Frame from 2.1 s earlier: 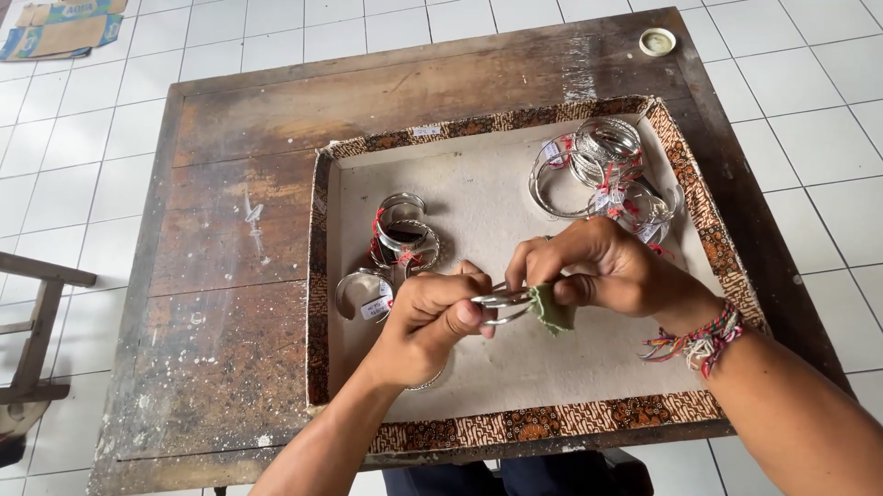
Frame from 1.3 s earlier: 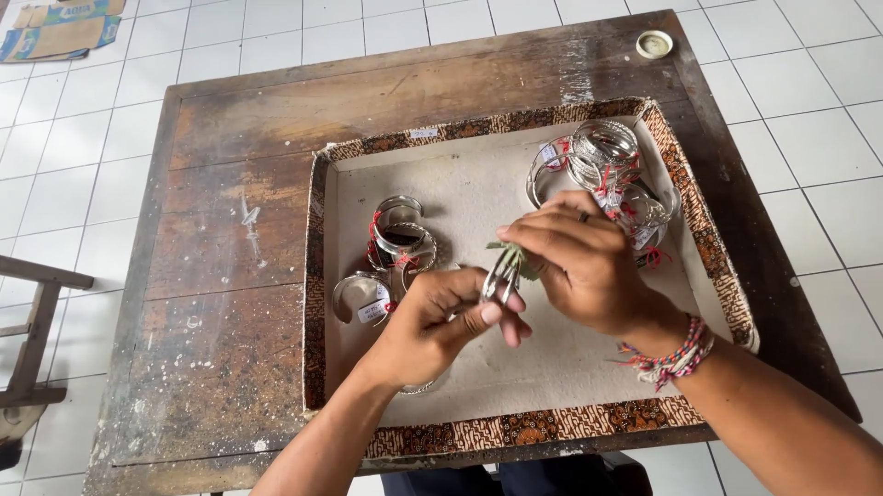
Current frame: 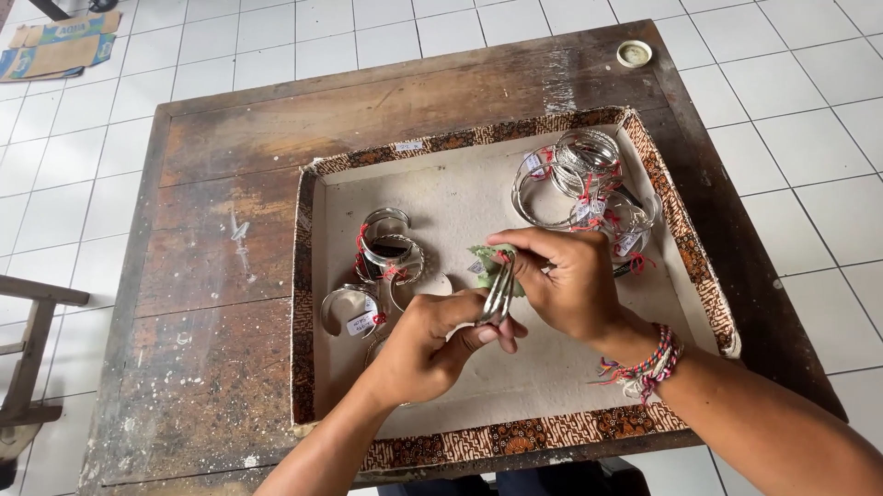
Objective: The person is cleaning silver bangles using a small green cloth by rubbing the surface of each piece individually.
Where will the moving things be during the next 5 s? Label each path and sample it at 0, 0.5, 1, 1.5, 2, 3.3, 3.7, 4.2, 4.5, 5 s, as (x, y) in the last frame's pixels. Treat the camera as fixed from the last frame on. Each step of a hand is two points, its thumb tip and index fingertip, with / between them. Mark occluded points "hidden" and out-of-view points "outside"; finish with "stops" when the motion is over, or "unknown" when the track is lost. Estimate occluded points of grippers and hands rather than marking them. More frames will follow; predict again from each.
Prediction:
left hand: (503, 329)/(513, 341) (508, 334)/(515, 341) (505, 334)/(515, 340) (506, 326)/(519, 334) (503, 320)/(519, 329) (503, 309)/(513, 314) (501, 314)/(502, 330) (501, 314)/(507, 328) (492, 312)/(496, 319) (500, 324)/(494, 325)
right hand: (501, 244)/(489, 237) (503, 244)/(487, 241) (504, 242)/(490, 236) (499, 254)/(483, 246) (498, 271)/(484, 263) (506, 249)/(493, 243) (510, 260)/(490, 254) (503, 246)/(495, 241) (500, 244)/(484, 229) (492, 263)/(472, 260)

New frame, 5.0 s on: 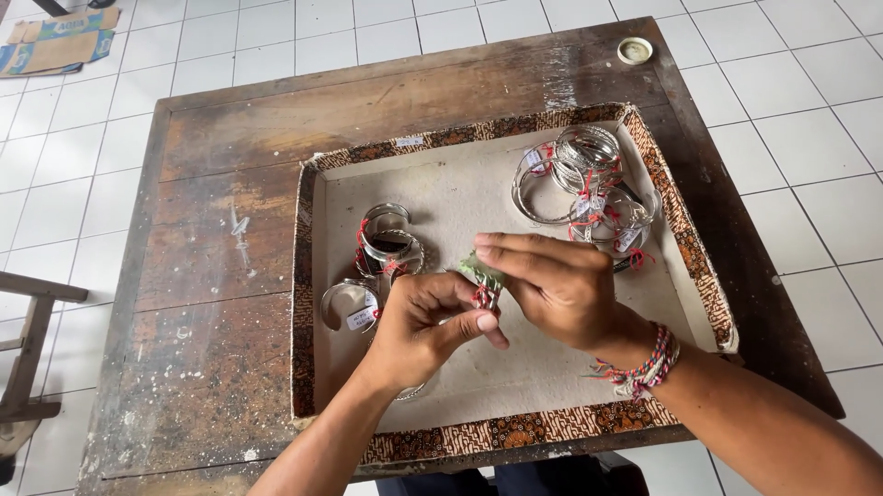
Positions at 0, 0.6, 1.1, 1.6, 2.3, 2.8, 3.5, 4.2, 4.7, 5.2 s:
bunch of silver bangles tied with red string: (487, 289) (485, 285) (479, 288) (485, 293) (483, 284) (483, 283) (482, 289) (475, 290) (479, 280) (474, 270)
left hand: (500, 319)/(494, 320) (491, 298)/(497, 312) (491, 294)/(495, 312) (497, 313)/(491, 335) (480, 301)/(488, 321) (486, 302)/(492, 324) (482, 306)/(489, 324) (475, 300)/(492, 316) (476, 305)/(487, 321) (471, 294)/(487, 308)
right hand: (493, 258)/(473, 255) (494, 254)/(480, 251) (495, 261)/(477, 266) (489, 256)/(481, 251) (494, 252)/(481, 244) (491, 253)/(479, 249) (494, 262)/(486, 252) (506, 269)/(482, 255) (496, 260)/(480, 237) (493, 247)/(485, 226)

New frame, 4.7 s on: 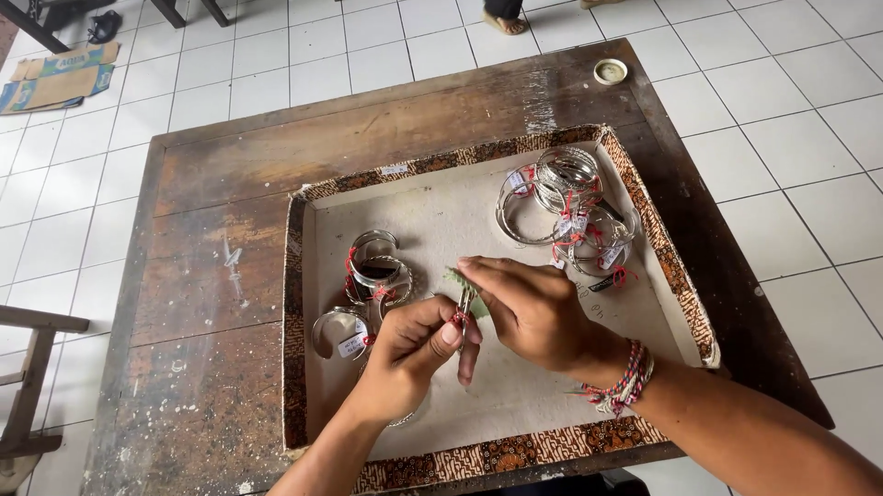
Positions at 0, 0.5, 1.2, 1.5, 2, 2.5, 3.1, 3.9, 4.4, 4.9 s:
bunch of silver bangles tied with red string: (464, 304) (459, 295) (467, 306) (469, 298) (467, 305) (421, 286) (444, 301) (466, 301) (467, 315) (457, 329)
small green cloth: (468, 292) (472, 288) (463, 289) (473, 284) (469, 291) (472, 295) (490, 330) (488, 328) (476, 295) (491, 340)
left hand: (460, 330)/(473, 345) (455, 320)/(472, 332) (471, 325)/(476, 353) (480, 335)/(483, 346) (488, 345)/(492, 365) (424, 297)/(448, 318) (434, 312)/(441, 343) (466, 322)/(463, 341) (462, 320)/(464, 348) (460, 315)/(468, 331)
right hand: (481, 283)/(464, 262) (477, 270)/(469, 251) (475, 279)/(455, 273) (472, 258)/(467, 263) (477, 274)/(466, 266) (471, 278)/(470, 269) (475, 318)/(488, 342) (472, 319)/(485, 332) (477, 278)/(457, 300) (467, 328)/(494, 357)

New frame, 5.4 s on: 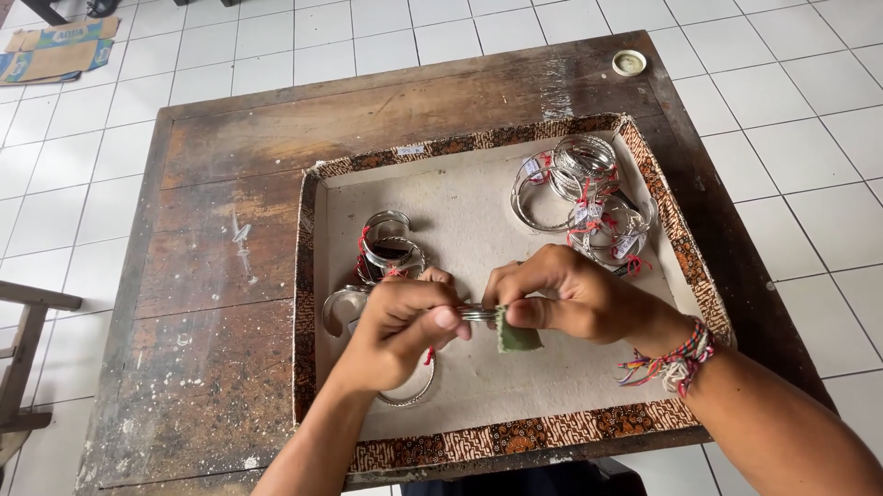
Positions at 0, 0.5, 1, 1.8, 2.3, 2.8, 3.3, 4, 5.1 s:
bunch of silver bangles tied with red string: (476, 313) (476, 316) (479, 303) (475, 298) (479, 298) (478, 295) (475, 299) stops
small green cloth: (516, 331) (514, 335) (504, 321) (505, 316) (504, 321) (499, 321) (497, 318) (489, 316) (501, 319)
left hand: (461, 316)/(460, 346) (463, 321)/(465, 346) (475, 308)/(479, 323) (473, 299)/(470, 316) (487, 310)/(485, 324) (488, 306)/(487, 320) (474, 300)/(476, 314) (483, 302)/(480, 314) (474, 295)/(472, 316)
right hand: (494, 312)/(523, 341) (497, 318)/(524, 341) (489, 306)/(516, 329) (492, 296)/(513, 321) (489, 304)/(513, 328) (483, 303)/(506, 324) (484, 302)/(502, 323) (482, 298)/(499, 318) (489, 306)/(512, 330)

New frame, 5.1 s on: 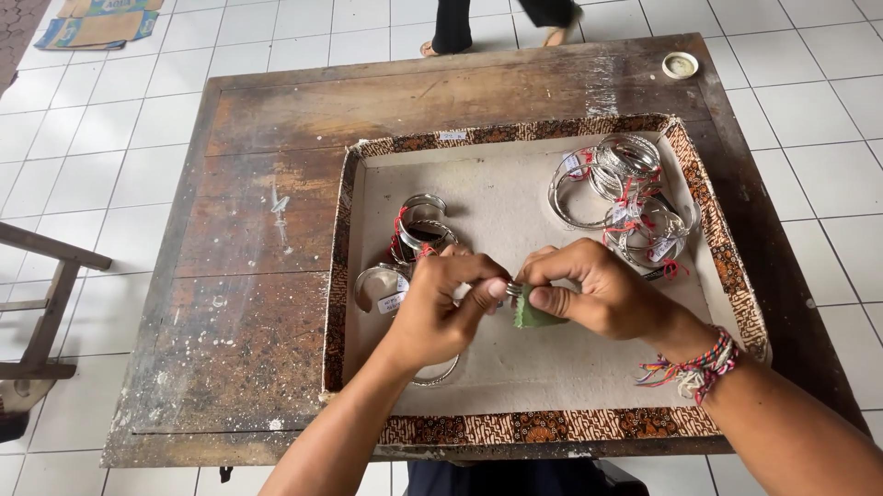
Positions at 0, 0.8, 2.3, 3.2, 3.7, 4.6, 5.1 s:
small green cloth: (534, 309) (544, 305) (559, 308) (539, 309) (552, 310) stops
left hand: (510, 281)/(506, 303) (511, 295)/(506, 311) (499, 282)/(498, 309) (526, 300)/(517, 319) (504, 295)/(501, 316) (497, 280)/(510, 261) (517, 295)/(514, 313)
right hand: (524, 294)/(544, 320) (531, 288)/(551, 318) (546, 279)/(558, 316) (522, 287)/(545, 312) (536, 293)/(556, 317) (542, 284)/(556, 310) (534, 287)/(556, 309)

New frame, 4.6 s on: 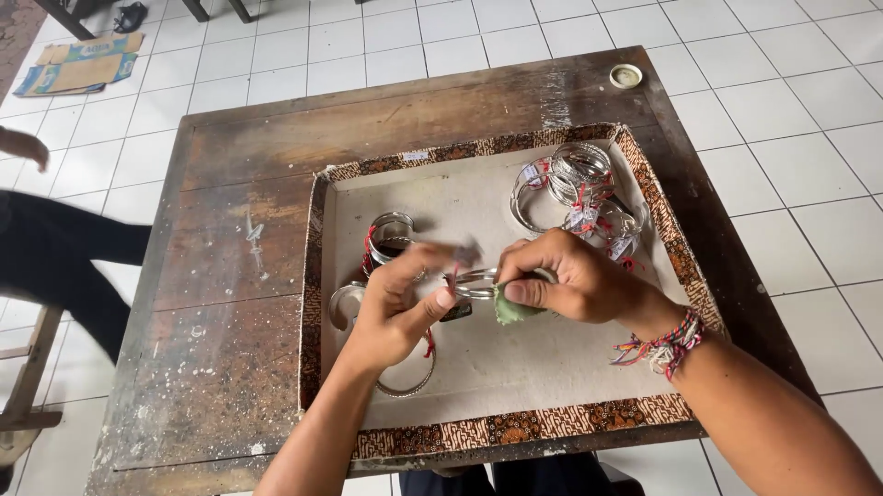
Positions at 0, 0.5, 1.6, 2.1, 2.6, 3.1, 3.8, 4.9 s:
left hand: (457, 288)/(470, 270) (480, 301)/(480, 319) (466, 300)/(469, 323) (460, 293)/(460, 323) (456, 302)/(459, 329) (479, 310)/(469, 329) (483, 311)/(479, 324) (454, 298)/(453, 325)

